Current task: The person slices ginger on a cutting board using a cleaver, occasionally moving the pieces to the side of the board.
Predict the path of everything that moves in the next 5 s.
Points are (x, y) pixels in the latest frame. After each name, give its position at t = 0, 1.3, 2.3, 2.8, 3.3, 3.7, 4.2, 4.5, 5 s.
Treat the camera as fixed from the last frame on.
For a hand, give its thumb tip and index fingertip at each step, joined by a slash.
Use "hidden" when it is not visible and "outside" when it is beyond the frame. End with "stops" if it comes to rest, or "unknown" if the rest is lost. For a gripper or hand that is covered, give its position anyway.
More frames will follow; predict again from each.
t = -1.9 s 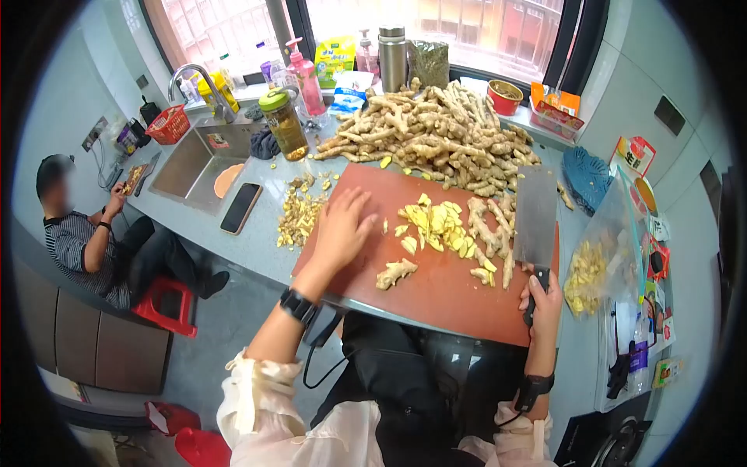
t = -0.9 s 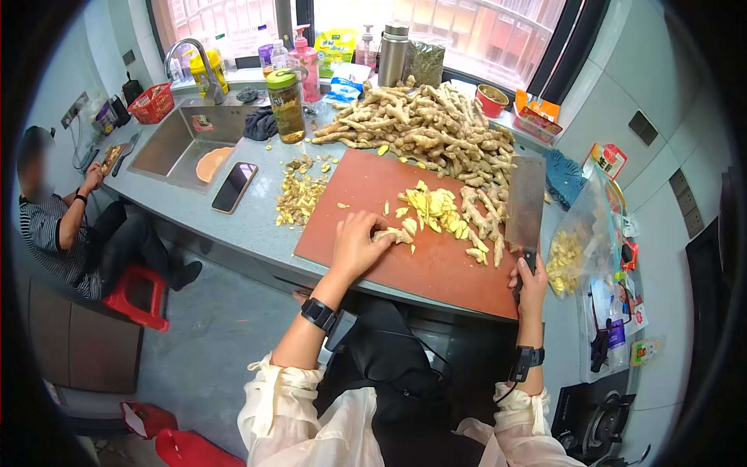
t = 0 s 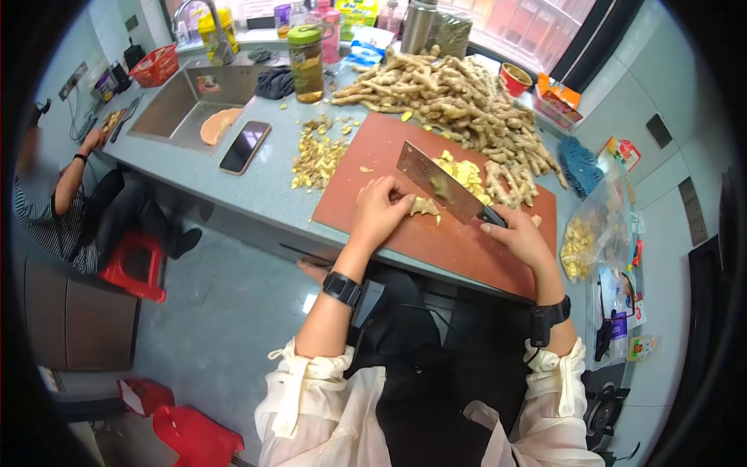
steel cleaver with black handle: (446, 187) (429, 186) (437, 189) (422, 173) (440, 185) (432, 191) (443, 172) (442, 181) (437, 187)
left hand: (412, 196)/(399, 194) (414, 211)/(404, 205) stops
right hand: (484, 229)/(482, 220) (460, 237)/(469, 232) (471, 240)/(482, 235) (450, 226)/(458, 220) (472, 238)/(475, 231) (467, 240)/(481, 233) (467, 226)/(468, 225) (473, 237)/(476, 232) (469, 239)/(476, 234)

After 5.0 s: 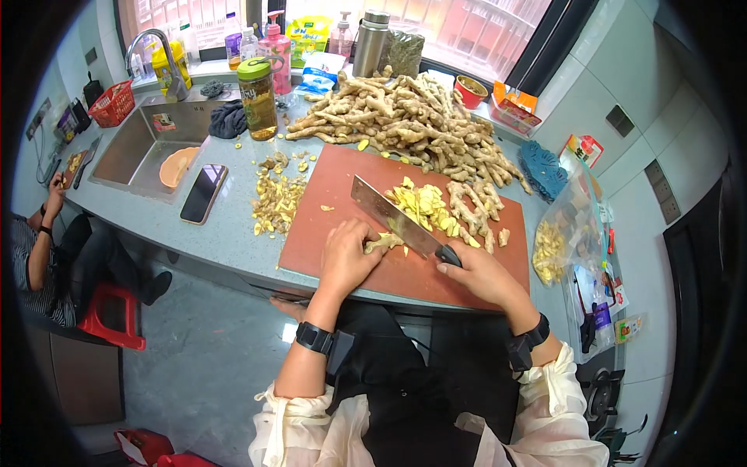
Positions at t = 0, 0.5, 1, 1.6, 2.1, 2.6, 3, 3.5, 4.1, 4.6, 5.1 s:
steel cleaver with black handle: (402, 219) (398, 198) (418, 230) (441, 238) (442, 228) (419, 233) (409, 236) (404, 222) (407, 230) (382, 225) (409, 231)
knobby piece of ginger root: (383, 243) (383, 241) (356, 226) (352, 221) (384, 244) stops
left hand: (382, 248)/(370, 242) (381, 247)/(370, 240) (355, 228)/(351, 229) (352, 228)/(343, 220) (381, 252)/(374, 242) stops
right hand: (439, 268)/(445, 261) (423, 253)/(426, 254) (452, 278)/(452, 282) (474, 281)/(469, 282) (475, 276)/(470, 271) (455, 282)/(455, 274) (448, 285)/(460, 278) (433, 273)/(438, 266) (445, 280)/(453, 268) (417, 269)/(432, 261) (447, 280)/(457, 271)

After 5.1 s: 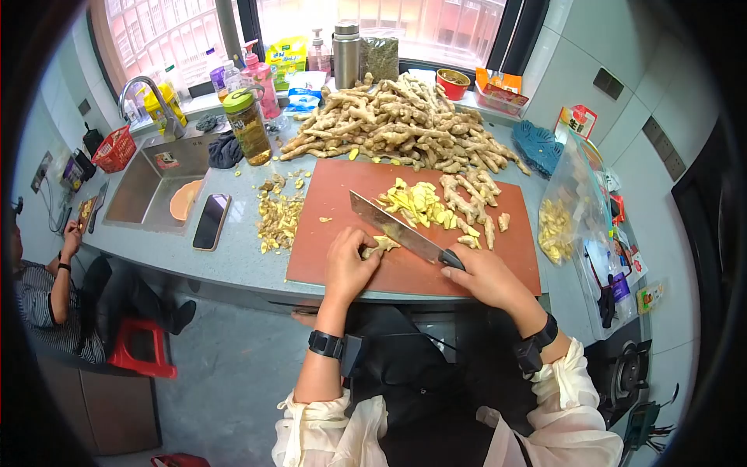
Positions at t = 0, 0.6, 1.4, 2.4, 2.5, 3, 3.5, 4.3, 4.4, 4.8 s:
steel cleaver with black handle: (402, 230) (387, 232) (407, 231) (399, 236) (394, 233) (407, 244) (432, 220) (432, 202) (427, 213) (419, 230)
knobby piece of ginger root: (381, 245) (380, 246) (381, 247) (380, 246) (379, 246) (381, 246) (379, 250) (355, 235) (368, 242) (368, 246)
left hand: (378, 252)/(369, 249) (377, 251)/(368, 247) (380, 252)/(371, 247) (380, 251)/(369, 247) (380, 251)/(369, 248) (379, 251)/(368, 247) (383, 255)/(375, 244) (359, 237)/(350, 230) (369, 242)/(361, 234) (363, 241)/(354, 234)
right hand: (445, 272)/(455, 262) (431, 271)/(443, 261) (451, 277)/(456, 267) (444, 277)/(457, 269) (438, 275)/(451, 266) (450, 285)/(461, 276) (467, 269)/(470, 271) (464, 254)/(464, 244) (467, 259)/(467, 242) (470, 267)/(469, 251)

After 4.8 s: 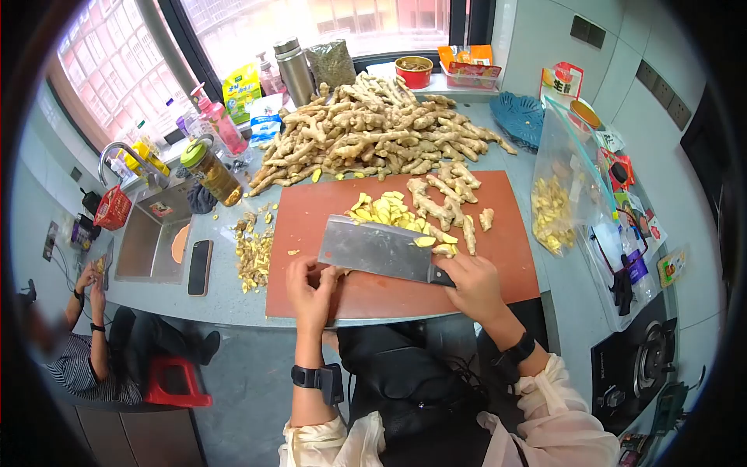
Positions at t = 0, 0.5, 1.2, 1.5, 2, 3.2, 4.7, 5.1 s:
left hand: (329, 270)/(319, 264) (438, 283)/(435, 256) (315, 275)/(304, 265) (315, 272)/(302, 262) (316, 268)/(300, 258) (319, 269)/(300, 259) stops

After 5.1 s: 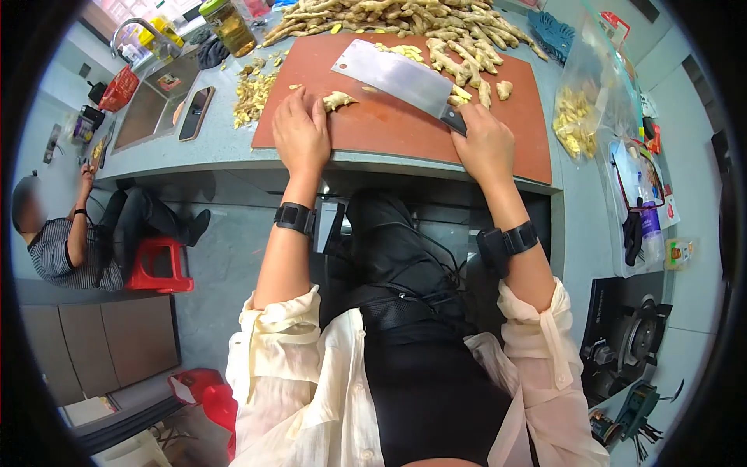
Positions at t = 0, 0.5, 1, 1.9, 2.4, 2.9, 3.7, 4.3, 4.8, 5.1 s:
steel cleaver with black handle: (399, 81) (400, 81) (407, 81) (403, 84) (398, 85) (400, 84) (417, 128) (409, 98) (412, 77) (422, 71)
left hand: (320, 101)/(302, 89) (322, 103)/(303, 90) (326, 109)/(304, 90) (327, 111)/(306, 91) (325, 110)/(304, 92) (366, 227)/(362, 227) (378, 256)/(383, 261) (384, 245)/(389, 252) (368, 217)/(381, 210) (328, 92)/(330, 91)

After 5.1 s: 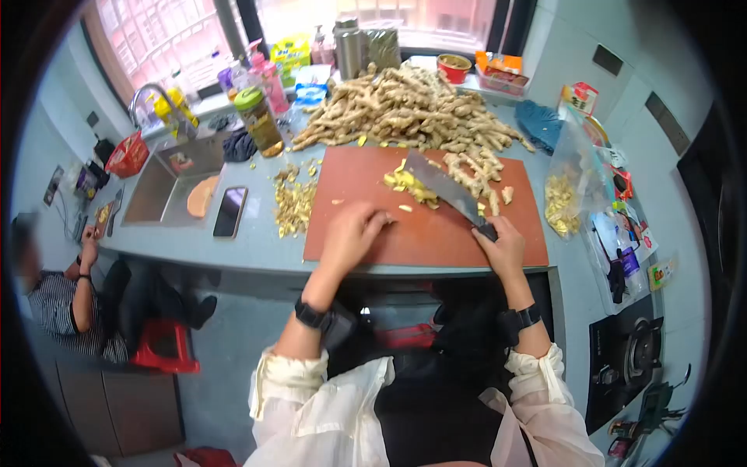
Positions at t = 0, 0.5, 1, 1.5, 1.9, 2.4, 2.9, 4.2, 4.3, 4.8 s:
steel cleaver with black handle: (449, 191) (464, 157) (476, 159) (406, 189) (401, 201) (396, 200) (393, 202) (387, 204) (382, 203) (390, 196)
left hand: (384, 218)/(382, 215) (354, 175)/(351, 172) (384, 233)/(376, 225) (381, 225)/(376, 216) stops
right hand: (474, 232)/(485, 223) (495, 217)/(500, 212) (512, 221)/(513, 212) (449, 228)/(454, 222) (443, 231)/(447, 223) (443, 230)/(447, 221) (439, 232)/(451, 224) (431, 236)/(443, 226) (424, 234)/(436, 225) (433, 229)/(441, 221)

